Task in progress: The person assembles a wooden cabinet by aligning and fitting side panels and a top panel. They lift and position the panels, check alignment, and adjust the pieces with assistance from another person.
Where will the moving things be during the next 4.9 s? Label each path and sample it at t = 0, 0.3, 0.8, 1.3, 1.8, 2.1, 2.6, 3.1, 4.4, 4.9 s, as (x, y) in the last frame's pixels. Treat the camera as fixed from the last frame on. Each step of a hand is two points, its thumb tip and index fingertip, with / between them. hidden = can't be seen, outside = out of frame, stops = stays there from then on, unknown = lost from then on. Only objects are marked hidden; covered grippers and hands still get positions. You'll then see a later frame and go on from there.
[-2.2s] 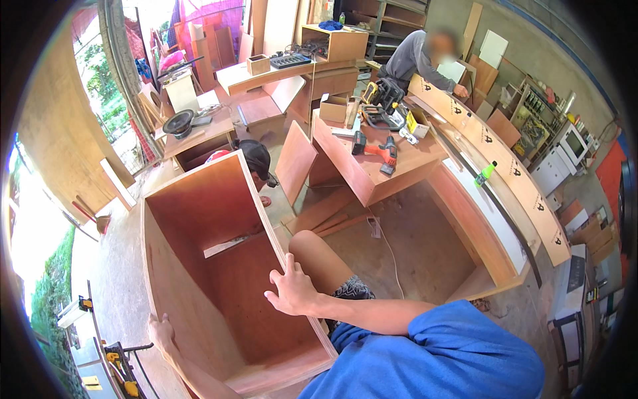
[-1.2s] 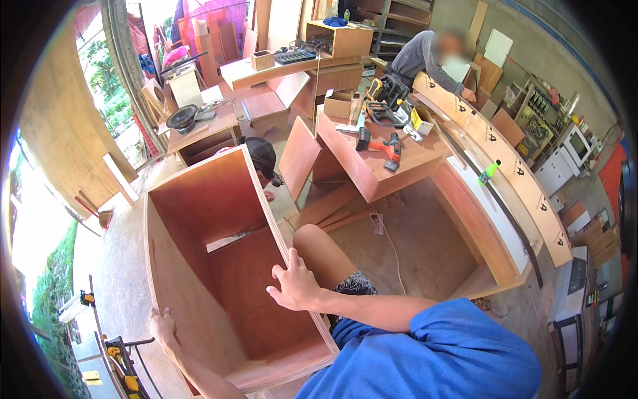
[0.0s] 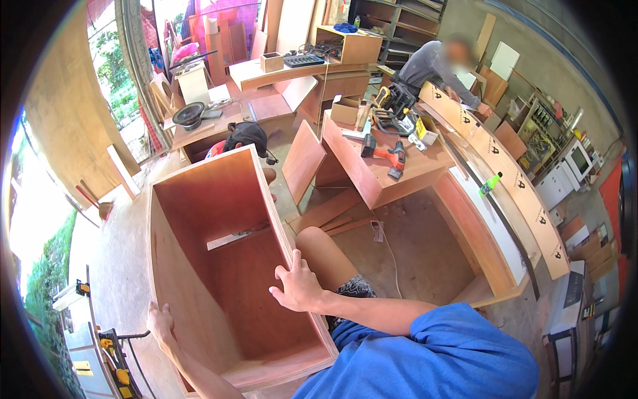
wooden cabinet box: (234, 269) (234, 269) (234, 268) (234, 270) (228, 272) (225, 277) (223, 286) (224, 290) (231, 268) (232, 268)

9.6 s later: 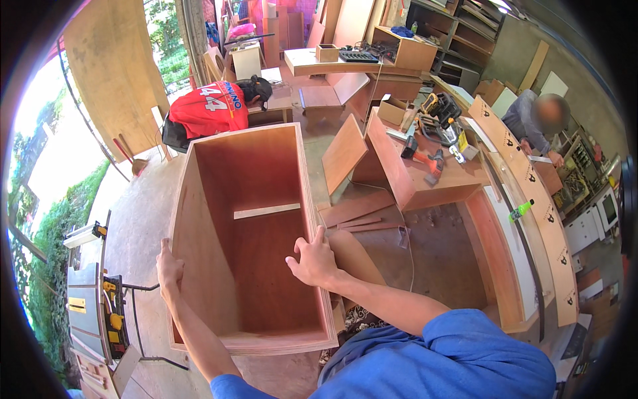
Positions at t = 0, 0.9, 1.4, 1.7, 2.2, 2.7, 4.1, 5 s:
left hand: (175, 264)/(166, 239) (177, 261)/(166, 240) (181, 257)/(167, 240) (181, 256)/(166, 241) (181, 254)/(166, 241) (187, 258)/(163, 238) (186, 247)/(166, 231) (206, 248)/(174, 232)

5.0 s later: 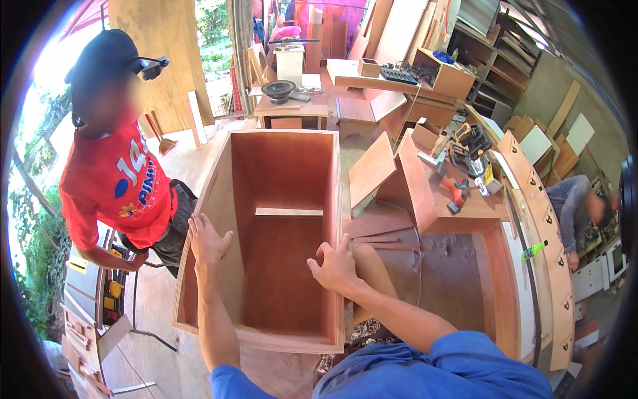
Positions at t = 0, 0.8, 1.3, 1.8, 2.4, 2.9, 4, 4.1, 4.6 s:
wooden cabinet box: (270, 241) (269, 241) (270, 240) (271, 241) (307, 259) (324, 263) (281, 261) (263, 258) (252, 257)
right hand: (311, 262)/(323, 255) (311, 263)/(323, 256) (311, 262)/(323, 255) (320, 263)/(318, 253) (335, 303)/(333, 282) (358, 369)/(362, 360) (350, 398)/(355, 395) (330, 393)/(329, 391) (298, 342)/(314, 335)

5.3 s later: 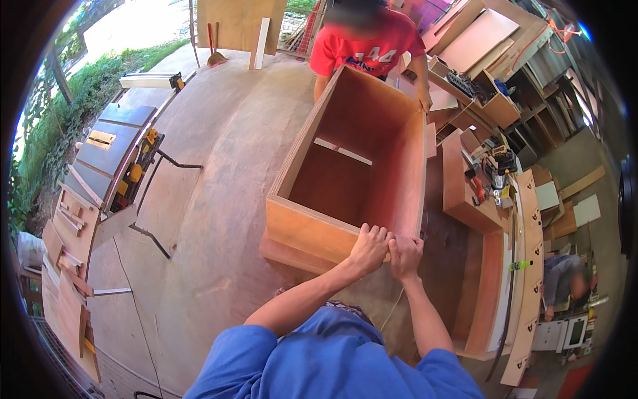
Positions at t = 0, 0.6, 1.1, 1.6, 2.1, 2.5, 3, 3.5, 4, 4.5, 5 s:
wooden cabinet box: (351, 170) (369, 165) (386, 173) (377, 165) (351, 170) (352, 171) (339, 173) (340, 170) (346, 179) (351, 179) (353, 183)
left hand: (384, 250)/(385, 239) (341, 257)/(332, 240) (264, 207)/(242, 207) (300, 235)/(301, 240) (272, 222)/(265, 231) (283, 229)/(279, 225) (286, 246)/(289, 231) (286, 252)/(294, 243) (281, 241)/(285, 226) (276, 235)/(274, 221) (277, 237)/(268, 231)
right hand: (389, 240)/(391, 245) (388, 265)/(394, 258) (419, 277)/(423, 258) (458, 209)/(446, 212) (417, 225)/(406, 228) (420, 226)/(411, 229) (409, 247)/(417, 256) (346, 327)/(344, 327) (359, 306)/(359, 305) (333, 321)/(333, 321) (337, 311)/(335, 315)

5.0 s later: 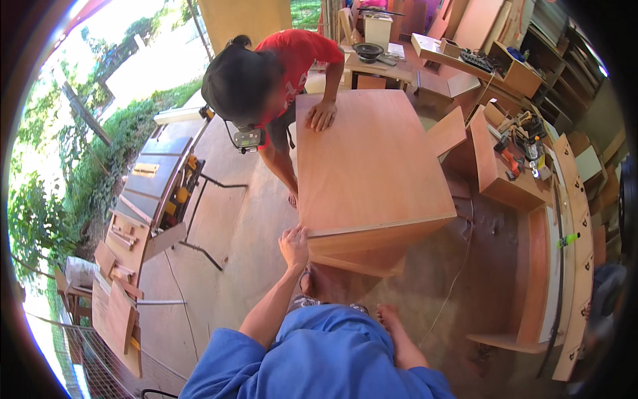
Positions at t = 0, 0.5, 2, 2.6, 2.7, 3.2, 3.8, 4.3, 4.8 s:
left hand: (305, 230)/(298, 226) (310, 241)/(302, 232) (296, 233)/(294, 238) (300, 227)/(296, 225) (307, 223)/(302, 214) (322, 229)/(322, 206) (322, 232)/(322, 208) (330, 207)/(320, 195) (326, 202)/(314, 191)
right hand: (378, 305)/(377, 310) (385, 323)/(385, 327) (387, 340)/(385, 342) (371, 312)/(372, 315) (355, 299)/(357, 300) outside outside (257, 333)/(224, 313) (335, 249)/(333, 236)

